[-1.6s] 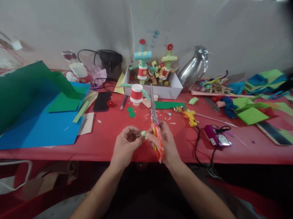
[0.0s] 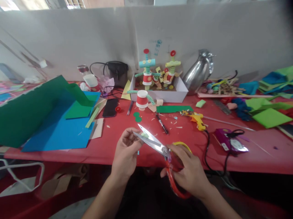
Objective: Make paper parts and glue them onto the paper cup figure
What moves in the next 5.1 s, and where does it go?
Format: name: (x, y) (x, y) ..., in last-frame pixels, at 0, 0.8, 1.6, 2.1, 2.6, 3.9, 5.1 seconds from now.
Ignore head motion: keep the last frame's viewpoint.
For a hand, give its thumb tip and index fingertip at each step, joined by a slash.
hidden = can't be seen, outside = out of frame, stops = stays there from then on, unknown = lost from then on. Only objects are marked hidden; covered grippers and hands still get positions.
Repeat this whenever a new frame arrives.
scissors with red and yellow handles: (167, 153) (181, 138) (183, 135) stops
small green striped folded paper spring: (144, 135) (143, 136) (152, 140) (150, 141) (151, 141) (146, 142) (151, 138)
left hand: (144, 139)/(138, 133) (143, 137)/(137, 131) (152, 142)/(149, 137) (150, 143)/(150, 139) (152, 145)/(150, 140) (147, 143)/(144, 140) (148, 144)/(145, 131)
right hand: (169, 163)/(167, 147) (180, 145)/(182, 136) (156, 145)/(149, 141) (152, 143)/(151, 140) (152, 142)/(153, 137) (149, 154)/(149, 146) (153, 140)/(150, 136)

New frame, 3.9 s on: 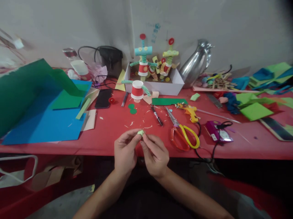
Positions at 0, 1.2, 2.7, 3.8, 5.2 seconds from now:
scissors with red and yellow handles: (178, 126) (178, 126) (178, 126) (178, 126) (168, 147)
small green striped folded paper spring: (141, 133) (146, 129) (143, 134) (140, 126) (130, 124)
left hand: (141, 135)/(138, 131) (142, 135)/(139, 123) (142, 136)/(142, 132) (136, 129)/(137, 127) (128, 126)/(128, 124)
right hand: (143, 145)/(143, 136) (148, 132)/(145, 127) (145, 137)/(143, 134) (151, 132)/(150, 125) (165, 167)/(166, 141)

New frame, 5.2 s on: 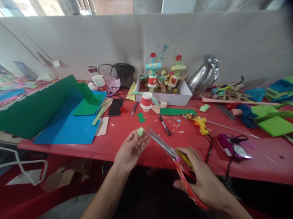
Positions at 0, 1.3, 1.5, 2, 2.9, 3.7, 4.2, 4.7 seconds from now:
scissors with red and yellow handles: (177, 158) (180, 137) stops
small green striped folded paper spring: (140, 132) (130, 122) (132, 123) (137, 126) stops
left hand: (139, 134)/(139, 131) (130, 123)/(129, 120) (133, 125)/(132, 120) (138, 127)/(137, 123) (139, 128)/(137, 125) (139, 128)/(137, 126) (139, 130)/(138, 123) (140, 130)/(138, 124)
right hand: (174, 179)/(175, 151) (141, 122)/(143, 118) (141, 117)/(142, 114) (139, 121)/(142, 118) (138, 121)/(140, 122) (138, 122)/(138, 123) (138, 121)/(138, 122) (138, 121)/(138, 120)

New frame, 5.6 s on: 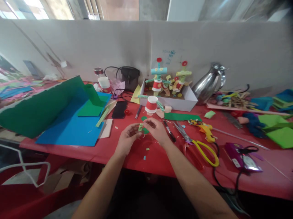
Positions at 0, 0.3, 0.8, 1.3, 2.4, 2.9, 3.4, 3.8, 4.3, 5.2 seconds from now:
small green striped folded paper spring: (141, 128) (144, 121) (153, 95) (152, 96) (139, 119) (141, 119) (136, 119) (140, 121) (142, 122) (135, 124)
left hand: (142, 133)/(140, 124) (141, 131)/(135, 118) (139, 131)/(136, 121) (139, 131)/(136, 121) (140, 124)/(139, 117) (139, 124)/(139, 121) (134, 123)/(134, 122) (139, 125)/(138, 124) (140, 126)/(139, 124) (135, 128)/(133, 124)
right hand: (144, 123)/(144, 123) (149, 117)/(148, 118) (154, 93)/(154, 95) (154, 95)/(153, 95) (140, 114)/(141, 115) (142, 114)/(143, 115) (151, 117)/(150, 114) (146, 124)/(144, 118) (143, 126)/(141, 120) (148, 130)/(148, 127)

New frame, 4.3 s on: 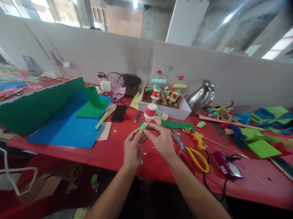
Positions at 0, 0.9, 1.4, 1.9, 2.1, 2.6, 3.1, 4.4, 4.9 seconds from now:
small green striped folded paper spring: (143, 127) (134, 129) (140, 121) stops
green paper circle: hidden (144, 135) (143, 125) (142, 128) stops
left hand: (142, 131)/(141, 128) (136, 132)/(133, 128) (140, 122)/(139, 120) (134, 123)/(135, 125) (129, 129)/(132, 131) (72, 140)/(73, 139) (78, 143)/(81, 146) (102, 125)/(100, 120) (86, 119)/(78, 115)
right hand: (145, 130)/(143, 125) (146, 136)/(146, 133) (148, 126)/(145, 122) (146, 127)/(144, 130) (132, 156)/(132, 145) (145, 155)/(139, 151) (148, 152)/(142, 149) (148, 153)/(142, 150) (145, 155)/(140, 153)

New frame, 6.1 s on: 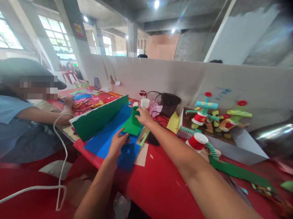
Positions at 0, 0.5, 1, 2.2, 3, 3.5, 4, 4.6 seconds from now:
green paper tube: (136, 116) (150, 143) (197, 166) (197, 169) (194, 167) (234, 140) (211, 127) (207, 130)
small green paper sheet: (130, 127) (134, 127) (139, 126) stops
right hand: (136, 116)/(136, 111) (160, 150)/(161, 152) (221, 178)/(215, 182) (227, 185)/(217, 185) (222, 188)/(211, 180) (254, 163)/(241, 157) (225, 137)/(218, 140) (222, 140)/(215, 139)

